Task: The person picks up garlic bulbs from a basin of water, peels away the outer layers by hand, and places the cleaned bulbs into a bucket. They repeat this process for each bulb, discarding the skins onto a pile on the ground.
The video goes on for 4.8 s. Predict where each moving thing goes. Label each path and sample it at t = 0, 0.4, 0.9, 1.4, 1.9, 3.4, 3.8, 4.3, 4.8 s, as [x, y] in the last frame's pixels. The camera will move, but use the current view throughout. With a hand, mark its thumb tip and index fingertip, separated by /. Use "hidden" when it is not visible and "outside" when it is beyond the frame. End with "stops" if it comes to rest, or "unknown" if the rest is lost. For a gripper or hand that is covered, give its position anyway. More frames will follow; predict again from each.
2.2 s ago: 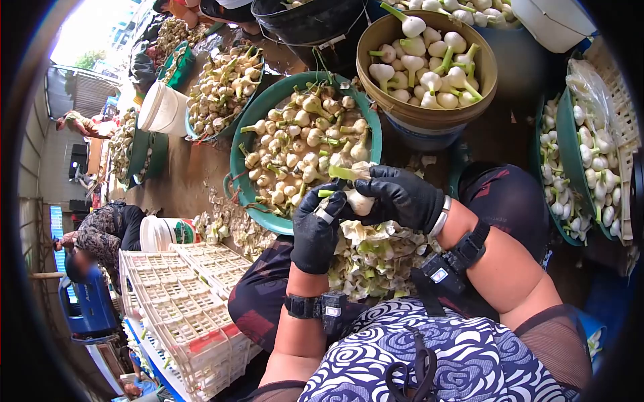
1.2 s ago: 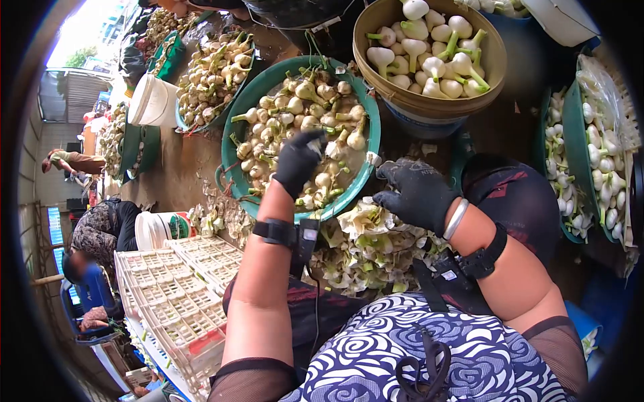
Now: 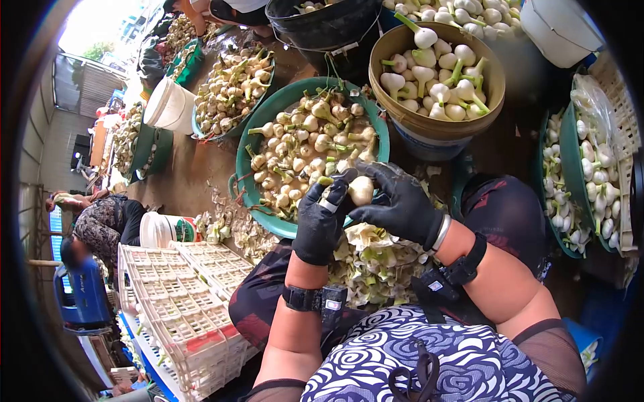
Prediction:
garlic bulb with green stem: [359, 190] [373, 181] [370, 186] [370, 213] [370, 192] [340, 194] outside hidden hidden
left hand: [346, 187]/[351, 174] [353, 192]/[356, 183] [348, 196]/[351, 186] [346, 198]/[351, 186] [359, 201]/[354, 178] [316, 199]/[322, 185] [247, 80]/[265, 67] [361, 195]/[362, 189] [346, 208]/[360, 198]
right hand: [357, 208]/[352, 174] [367, 198]/[365, 169] [370, 196]/[360, 172] [372, 188]/[359, 204] [373, 181]/[365, 178] [393, 243]/[387, 238] [384, 253]/[385, 242] [396, 243]/[393, 241] [378, 201]/[363, 172]

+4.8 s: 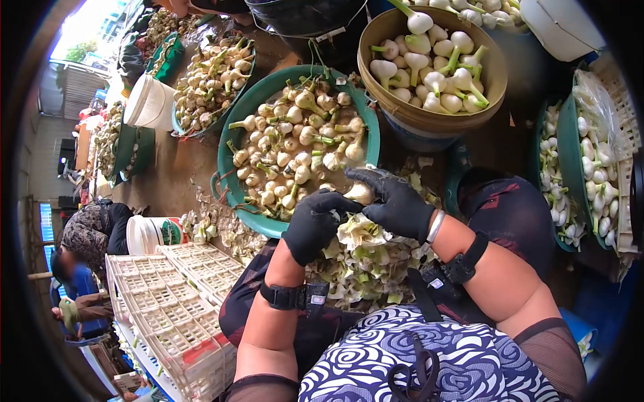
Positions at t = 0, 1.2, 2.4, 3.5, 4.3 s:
garlic bulb with green stem: [358, 194] [359, 204] [336, 200] hidden hidden
garlic bulb with green stem: hidden hidden hidden [361, 177] [359, 199]
left hand: [336, 213]/[351, 201] [340, 211]/[344, 196] [309, 201]/[327, 188] [327, 176]/[336, 174] [332, 200]/[341, 191]
right hand: [371, 204]/[354, 173] [370, 191]/[353, 190] [393, 252]/[384, 247] [369, 202]/[366, 159] [361, 209]/[350, 180]

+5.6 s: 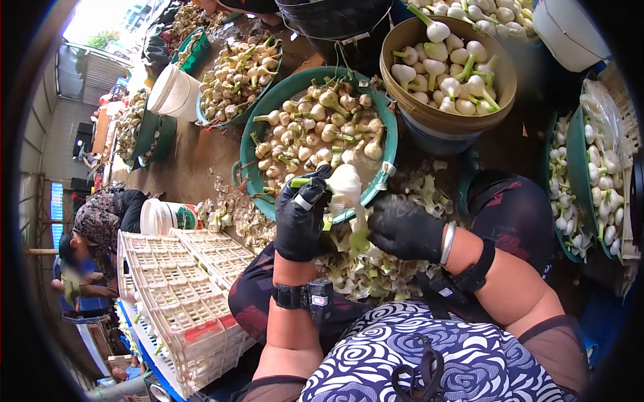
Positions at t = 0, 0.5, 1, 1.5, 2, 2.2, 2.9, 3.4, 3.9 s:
garlic bulb with green stem: [344, 184] [365, 187] [358, 177] [390, 181] [391, 179] [388, 204] [384, 199] [372, 190] [383, 205]
left hand: [320, 189]/[320, 176] [348, 181]/[345, 170] [331, 167]/[338, 163] [367, 171]/[367, 161] [366, 185]/[369, 168] [363, 189]/[369, 178] [351, 189]/[356, 176] [353, 197]/[351, 193] [364, 201]/[367, 189]
right hand: [379, 232]/[381, 225] [374, 203]/[374, 179] [397, 220]/[391, 214] [388, 202]/[384, 154] [388, 191]/[386, 158] [395, 181]/[380, 195] [391, 182]/[381, 176] [398, 199]/[392, 185] [401, 197]/[393, 180]

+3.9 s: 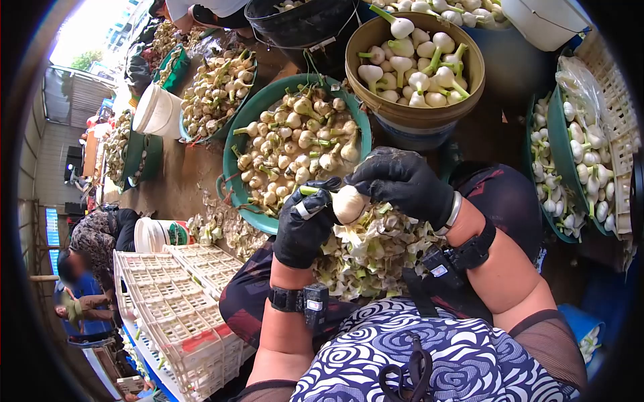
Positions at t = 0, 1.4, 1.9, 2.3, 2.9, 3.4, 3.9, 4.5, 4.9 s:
garlic bulb with green stem: [348, 204] [337, 201] [344, 187] [327, 173] [317, 179] [310, 174] [315, 169] [299, 143] hidden
left hand: [331, 202]/[334, 190] [342, 207]/[326, 184] [339, 179]/[334, 160] [344, 192]/[312, 137] [317, 194]/[310, 135] [307, 194]/[289, 137] [316, 195]/[329, 156] [308, 160]/[297, 139] [326, 178]/[320, 166]
right hand: [362, 194]/[353, 179] [360, 195]/[359, 191] [362, 189]/[364, 183] [347, 168]/[344, 158] [325, 165]/[330, 163] [325, 158]/[319, 154] [333, 156]/[335, 164] [393, 147]/[380, 153] [377, 206]/[382, 198]

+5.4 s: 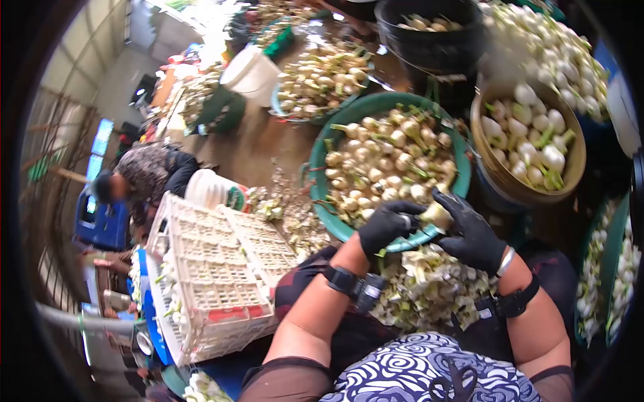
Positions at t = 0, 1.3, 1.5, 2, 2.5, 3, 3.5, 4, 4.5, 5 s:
garlic bulb with green stem: [436, 215] [441, 255] [451, 239] [424, 212] [540, 105] hidden hidden hidden hidden hidden
garlic bulb with green stem: hidden hidden hidden hidden hidden hidden [435, 223] [444, 216] [443, 249] [438, 212]
left hand: [411, 220]/[421, 210] [433, 233]/[438, 214] [424, 236]/[430, 209] [403, 209]/[414, 199] [452, 135]/[459, 114] [410, 234]/[411, 224] [426, 225]/[422, 233] [425, 217]/[432, 215] [431, 215]/[435, 200] [422, 208]/[428, 196]
right hand: [447, 236]/[440, 197] [450, 228]/[434, 246] [460, 216]/[442, 231] [440, 283]/[436, 272] [468, 233]/[465, 223] [475, 219]/[474, 210] [432, 241]/[435, 204] [446, 225]/[443, 200] [456, 220]/[439, 240] [454, 248]/[451, 239]

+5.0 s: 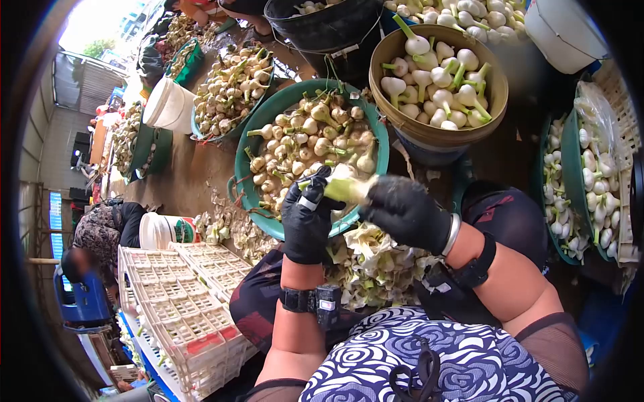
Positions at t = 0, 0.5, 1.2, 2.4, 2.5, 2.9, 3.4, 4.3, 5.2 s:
garlic bulb with green stem: [340, 185] [359, 199] [368, 196] hidden hidden hidden hidden hidden hidden
garlic bulb with green stem: hidden hidden hidden [357, 188] [357, 188] [350, 186] [336, 185] [352, 226] [355, 184]
left hand: [319, 187]/[326, 173] [345, 189]/[346, 179] [345, 181]/[351, 170] [335, 157]/[335, 147] [344, 195]/[342, 184] [343, 193]/[343, 187] [319, 186]/[328, 175] [340, 194]/[339, 170] [330, 198]/[332, 181]
right hand: [369, 217]/[366, 209] [372, 202]/[370, 189] [384, 193]/[386, 185] [408, 167]/[418, 174] [406, 169]/[413, 172] [392, 180]/[393, 166] [344, 205]/[343, 166] [354, 196]/[349, 219] [386, 213]/[389, 202]

